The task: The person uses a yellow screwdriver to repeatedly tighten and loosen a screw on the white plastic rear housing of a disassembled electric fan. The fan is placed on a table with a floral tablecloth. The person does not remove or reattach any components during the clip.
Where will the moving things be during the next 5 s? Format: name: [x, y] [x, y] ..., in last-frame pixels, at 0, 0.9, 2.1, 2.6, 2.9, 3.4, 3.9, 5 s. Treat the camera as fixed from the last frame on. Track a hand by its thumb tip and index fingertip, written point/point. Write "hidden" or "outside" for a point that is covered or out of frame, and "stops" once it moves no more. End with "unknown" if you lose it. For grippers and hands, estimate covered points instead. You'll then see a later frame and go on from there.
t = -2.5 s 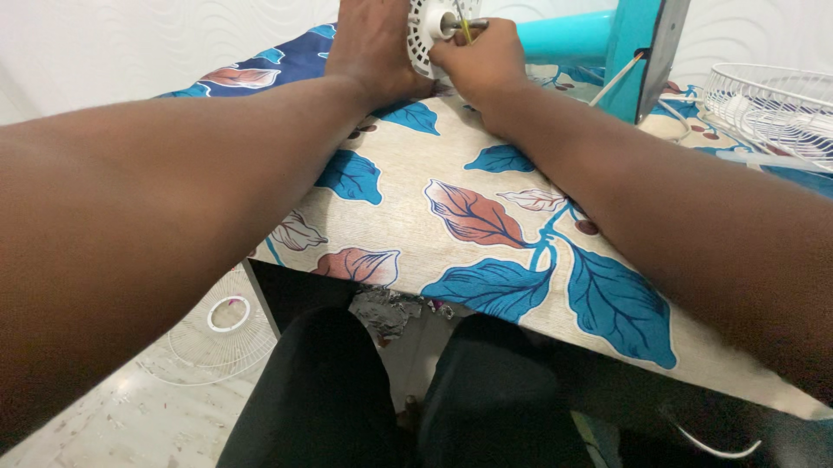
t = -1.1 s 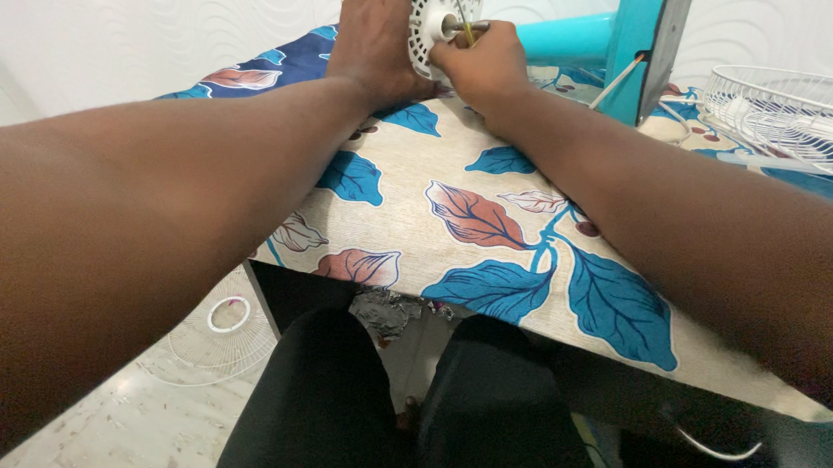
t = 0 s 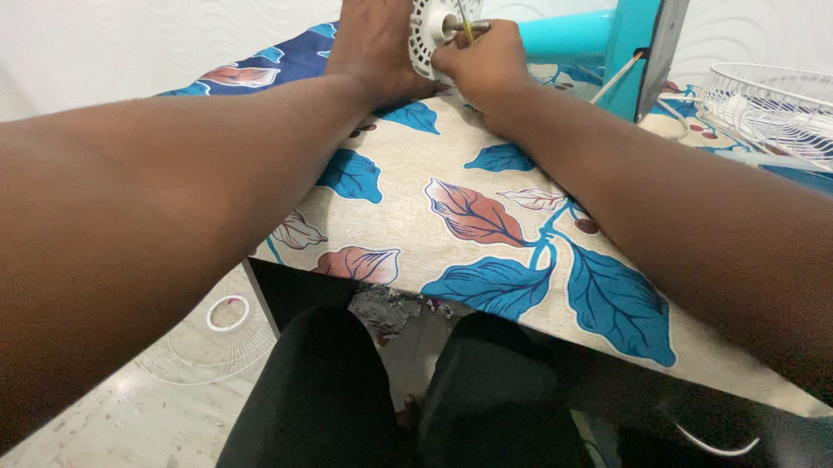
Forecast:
yellow screwdriver: [467, 30] [468, 32] [469, 30] [467, 32] [471, 31] [496, 34] [509, 39] [433, 17]
teal fan with white motor housing: [431, 30] [429, 31] [429, 30] [432, 32] [429, 31] [425, 32] [418, 33] [386, 28]
left hand: [447, 87]/[428, 0] [437, 85]/[423, 1] [443, 82]/outside [446, 81]/outside [442, 87]/outside [427, 62]/outside [419, 65]/outside [367, 22]/[355, 30]
right hand: [437, 56]/[451, 49] [437, 57]/[450, 57] [435, 56]/[450, 55] [438, 57]/[451, 56] [439, 55]/[449, 51] [462, 70]/[473, 76] [479, 73]/[488, 72] [385, 55]/[394, 42]

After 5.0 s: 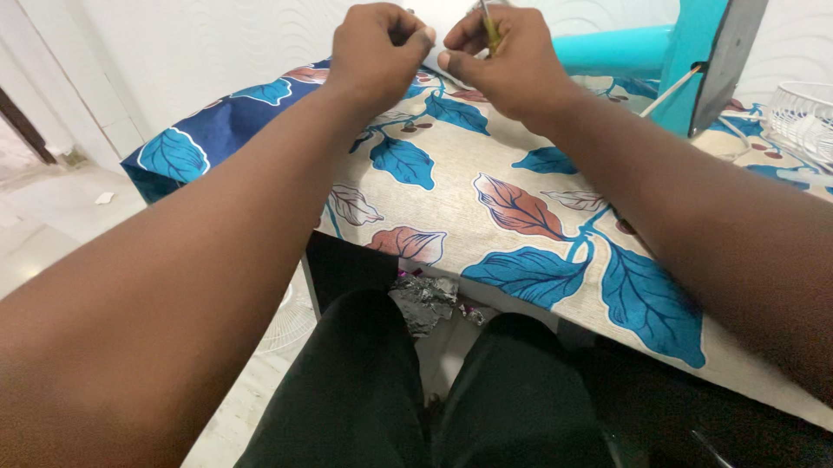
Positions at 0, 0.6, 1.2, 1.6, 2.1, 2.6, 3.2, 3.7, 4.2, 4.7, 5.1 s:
yellow screwdriver: [491, 29] [470, 67] [503, 35] [550, 24] [554, 67] [539, 81] [507, 84] [491, 77] [452, 48] [351, 51] [350, 51]
left hand: [430, 31]/[418, 38] [315, 92]/[304, 88] [334, 70]/[312, 70] [465, 87]/[448, 83] [502, 117]/[487, 109] [470, 91]/[458, 83] [406, 119]/[394, 108] [360, 65]/[345, 64] [309, 77]/[311, 67] [318, 103]/[316, 80] [315, 99]/[314, 76]
right hand: [444, 61]/[453, 50] [434, 89]/[440, 83] [467, 47]/[472, 61] [511, 36]/[532, 64] [533, 113]/[534, 106] [523, 119]/[526, 110] [491, 114]/[501, 104] [467, 102]/[476, 102] [424, 88]/[423, 78] [344, 90]/[338, 78] [336, 95]/[332, 73]

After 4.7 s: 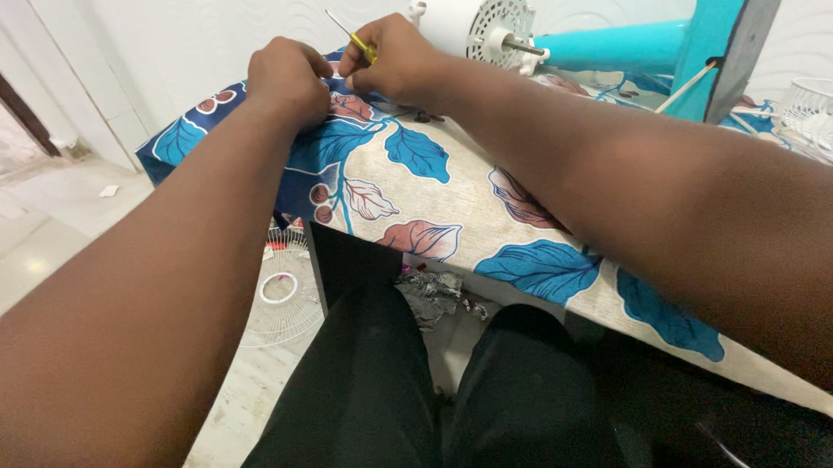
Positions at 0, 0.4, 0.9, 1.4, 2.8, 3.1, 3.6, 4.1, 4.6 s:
yellow screwdriver: [361, 45] [360, 46] [407, 46] [464, 54] [497, 50] [506, 66] [502, 66] [493, 56] [487, 52]
teal fan with white motor housing: [474, 29] [474, 29] [474, 29] [474, 29] [478, 48] stops
left hand: [326, 98]/[324, 76] [323, 94]/[322, 71] [340, 80]/[317, 72] [333, 93]/[313, 80] [457, 59]/[432, 43] [459, 57]/[433, 42] [462, 57]/[442, 32] [459, 54]/[452, 29] [458, 55]/[459, 21]
right hand: [353, 86]/[347, 73] [345, 91]/[342, 68] [388, 96]/[381, 69] [433, 91]/[432, 77] [495, 65]/[511, 56] [500, 69]/[511, 64] [507, 63]/[511, 60] [496, 55]/[511, 65] [490, 56]/[512, 49]

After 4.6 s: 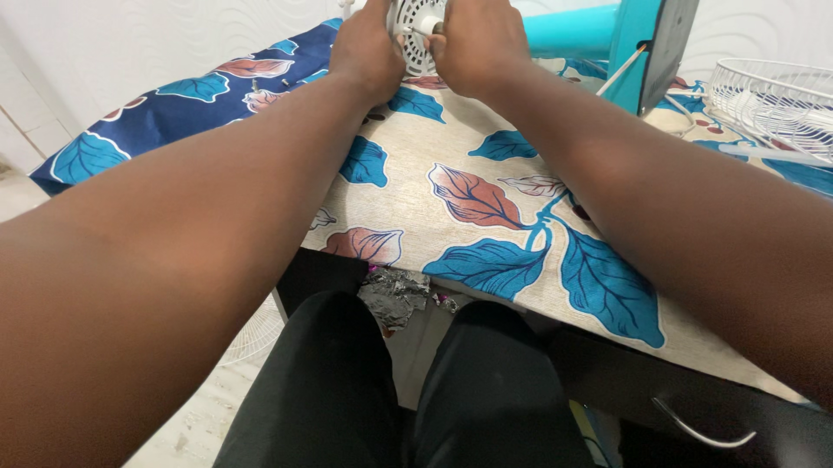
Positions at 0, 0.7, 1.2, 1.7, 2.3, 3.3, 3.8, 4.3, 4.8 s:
yellow screwdriver: [427, 36] hidden hidden [447, 48] [450, 44] [444, 46] [442, 59] [444, 48] [446, 48]
teal fan with white motor housing: [411, 29] [396, 21] stops
left hand: [399, 40]/[395, 5] [424, 39]/[424, 55] [429, 33]/[433, 45] [430, 30]/[438, 41] [428, 28]/[437, 43] [430, 31]/[439, 48] [423, 46]/[438, 47] [429, 30]/[438, 49] [430, 37]/[440, 50]
right hand: [429, 41]/[452, 32] [435, 32]/[450, 31] [432, 30]/[447, 43] [450, 36]/[467, 67] [446, 62]/[468, 47] [444, 56]/[469, 52] [445, 53]/[467, 69] [452, 65]/[472, 61] [461, 47]/[472, 78]

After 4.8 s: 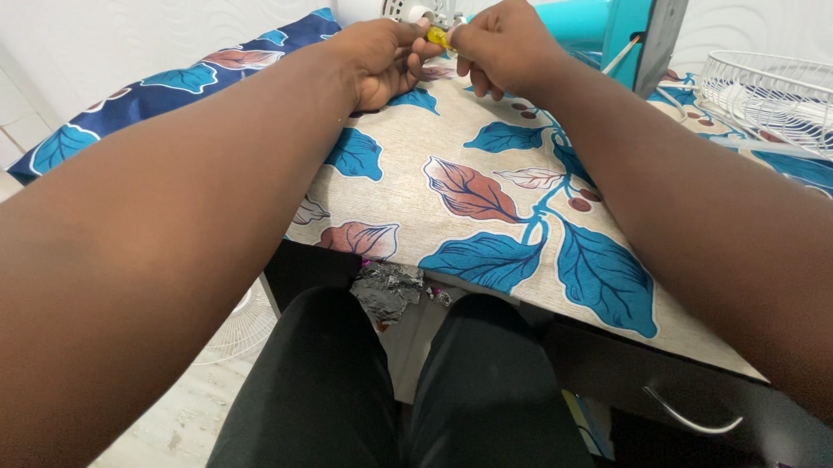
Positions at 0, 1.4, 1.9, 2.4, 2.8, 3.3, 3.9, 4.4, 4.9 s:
right hand: [452, 36]/[464, 69] [450, 48]/[459, 78] [447, 52]/[470, 56] [449, 40]/[464, 80] [451, 51]/[469, 71] [447, 44]/[466, 70] [450, 66]/[475, 58] [443, 42]/[467, 68] [450, 57]/[470, 45]

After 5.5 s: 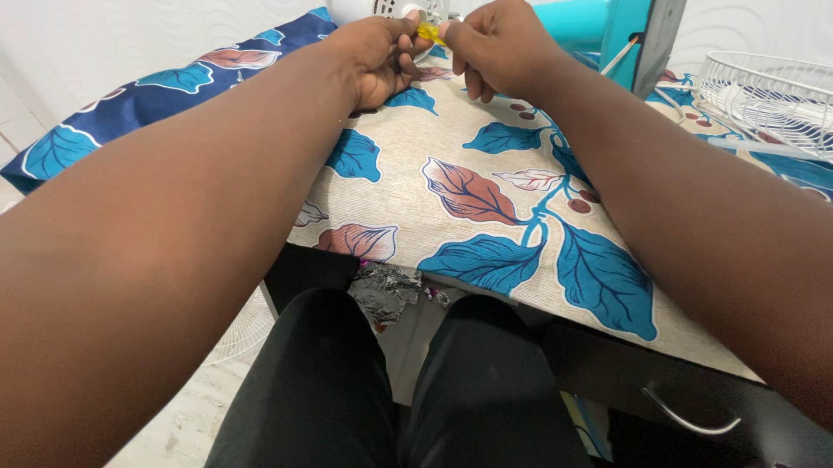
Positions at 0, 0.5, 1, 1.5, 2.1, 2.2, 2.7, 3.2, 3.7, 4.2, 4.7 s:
right hand: [446, 32]/[460, 69] [445, 59]/[465, 50] [445, 21]/[457, 70] [441, 52]/[467, 46] [446, 56]/[466, 46] [448, 57]/[463, 38] [446, 25]/[462, 54] [441, 48]/[454, 22] [445, 34]/[450, 14] [442, 47]/[445, 8] [440, 38]/[451, 29]

